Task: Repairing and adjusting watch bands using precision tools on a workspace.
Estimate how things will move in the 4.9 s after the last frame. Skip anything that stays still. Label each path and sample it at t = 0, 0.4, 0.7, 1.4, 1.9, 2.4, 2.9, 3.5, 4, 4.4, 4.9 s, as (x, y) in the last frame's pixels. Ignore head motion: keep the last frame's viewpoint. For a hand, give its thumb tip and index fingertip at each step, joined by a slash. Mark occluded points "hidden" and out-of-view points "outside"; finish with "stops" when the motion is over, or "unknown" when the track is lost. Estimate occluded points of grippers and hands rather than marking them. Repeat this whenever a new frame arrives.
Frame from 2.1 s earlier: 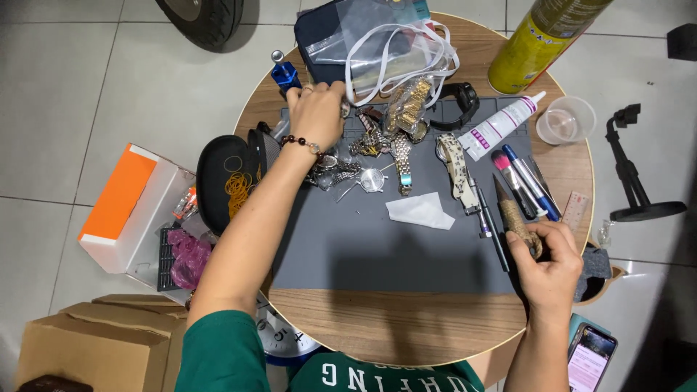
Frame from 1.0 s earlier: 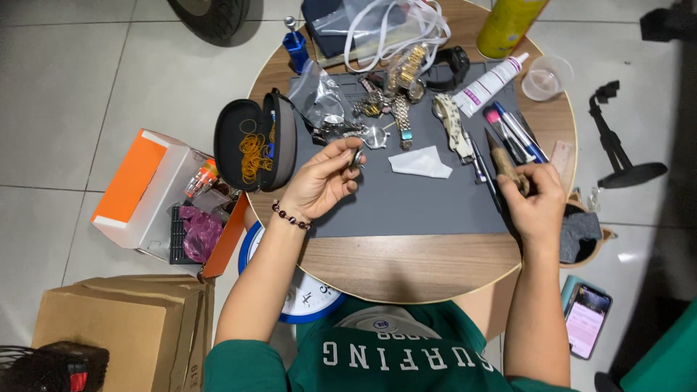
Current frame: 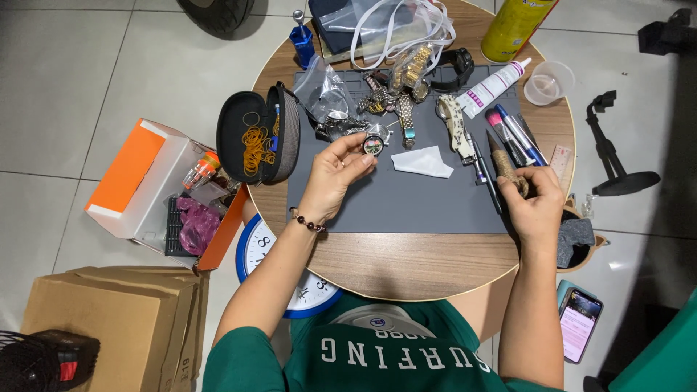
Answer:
round metal watch case: (372, 145) (375, 154) (376, 151) (371, 152) (390, 148) (416, 121) (406, 117) stops
left hand: (370, 157)/(366, 137) (366, 155)/(374, 144) (374, 160)/(371, 140) (372, 161)/(368, 148) (382, 141)/(398, 137) (406, 119)/(426, 105) (396, 120)/(414, 102) (395, 120)/(413, 105) (396, 120)/(409, 102) (398, 121)/(410, 97) (397, 123)/(409, 102)

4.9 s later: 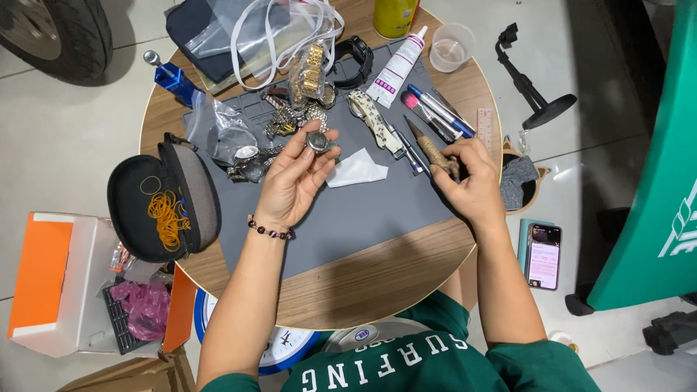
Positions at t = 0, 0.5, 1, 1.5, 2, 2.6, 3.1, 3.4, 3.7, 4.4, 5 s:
round metal watch case: (318, 142) (320, 144) (321, 147) (321, 150) (322, 148) (320, 149) (321, 151) (321, 151) (318, 150) (312, 146) (351, 142)
silver round-capped precision screwdriver: (154, 61) (154, 61) (154, 61) (154, 61) (154, 61) (154, 61) (154, 61) (154, 61) (160, 61) (370, 14) (374, 155)
dark slim precision screwdriver: (411, 158) (411, 158) (411, 158) (408, 163) (399, 160) (403, 158) (406, 155) (395, 168) (395, 168) (395, 168) hidden
left hand: (311, 152)/(317, 123) (312, 154)/(319, 125) (313, 157)/(320, 128) (312, 159)/(320, 130) (313, 157)/(323, 130) (312, 158)/(321, 132) (312, 159)/(322, 133) (316, 160)/(324, 133) (323, 172)/(321, 149) (306, 153)/(316, 130) (350, 141)/(354, 130)
right hand: (431, 167)/(443, 153) (426, 174)/(431, 172) (387, 129)/(394, 123) (387, 127)/(397, 119) (399, 145)/(402, 137) (407, 133)/(409, 128) (395, 120)/(396, 115) (347, 97)/(355, 90) (161, 82)/(149, 39) (319, 71)/(301, 35) (384, 163)/(369, 147)

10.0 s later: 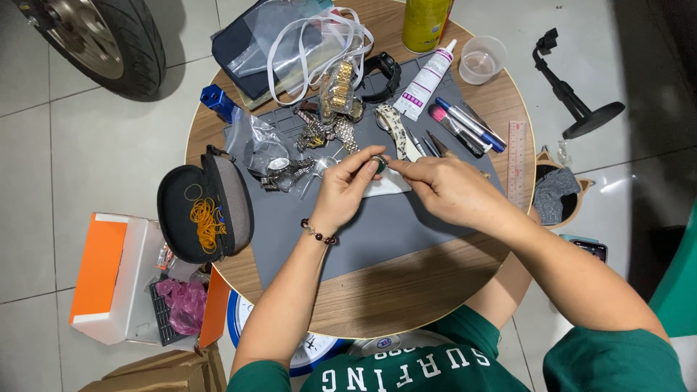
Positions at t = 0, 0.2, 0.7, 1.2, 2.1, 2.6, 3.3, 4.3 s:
left hand: (376, 162)/(383, 146) (376, 162)/(382, 145) (375, 162)/(382, 147) (373, 161)/(379, 145) (370, 158)/(367, 141) stops

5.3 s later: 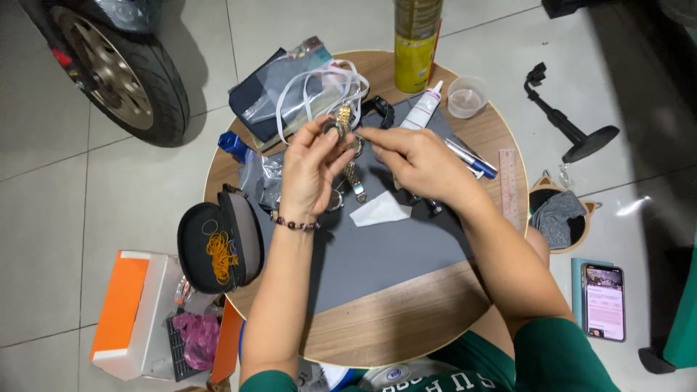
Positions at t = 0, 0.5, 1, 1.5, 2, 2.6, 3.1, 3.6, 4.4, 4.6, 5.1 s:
round metal watch case: (332, 130) (341, 149) (336, 158) (339, 159) (331, 156) (327, 156) (329, 155) (332, 158) stops
silver round-capped precision screwdriver: (359, 136) (354, 153) (347, 161) (351, 163) (343, 159) (340, 159) (342, 161) (340, 166) stops
left hand: (336, 134)/(333, 121) (342, 150)/(337, 134) (338, 160)/(333, 145) (341, 164)/(334, 145) (332, 160)/(327, 142) (328, 159)/(325, 140) (328, 159)/(327, 142) (329, 162)/(328, 144) stops
right hand: (378, 149)/(359, 133) (373, 164)/(352, 151) (363, 171)/(346, 160) (367, 172)/(350, 162) (362, 170)/(342, 158) (363, 173)/(340, 159) (364, 175)/(339, 162) (353, 171)/(332, 161) (365, 176)/(348, 167) stops

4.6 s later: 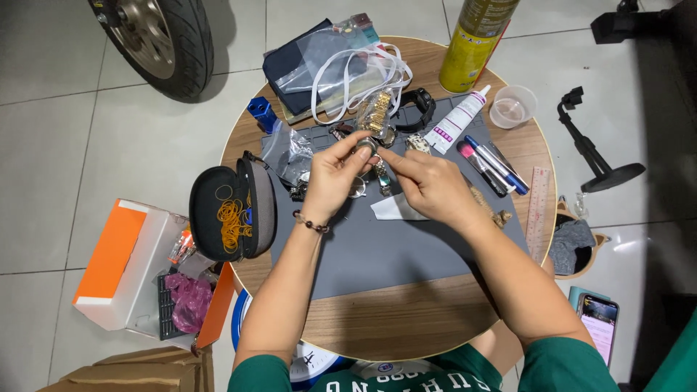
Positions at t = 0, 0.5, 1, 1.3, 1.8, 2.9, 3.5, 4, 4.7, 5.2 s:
round metal watch case: (365, 148) (367, 150) (364, 146) (365, 145) (371, 147) (376, 145) (384, 149) (387, 154) (312, 121) (308, 122)
silver round-capped precision screwdriver: (379, 156) (380, 157) (377, 154) (379, 153) (389, 149) (416, 138) (411, 138) (412, 144) (405, 150) (399, 152)
left hand: (369, 152)/(370, 132) (369, 154)/(370, 134) (365, 150)/(365, 131) (364, 147)/(367, 130) (370, 153)/(365, 123) (379, 156)/(367, 135) (386, 160)/(378, 139) (389, 165)/(385, 146) (301, 126)/(303, 112) (310, 132)/(297, 110)
right hand: (400, 170)/(383, 157) (399, 170)/(381, 157) (398, 168)/(376, 153) (396, 166)/(377, 153) (400, 160)/(383, 145) (409, 149)/(403, 139) (403, 147)/(397, 144) (399, 151)/(400, 149) (409, 166)/(407, 148) (406, 181)/(399, 170)

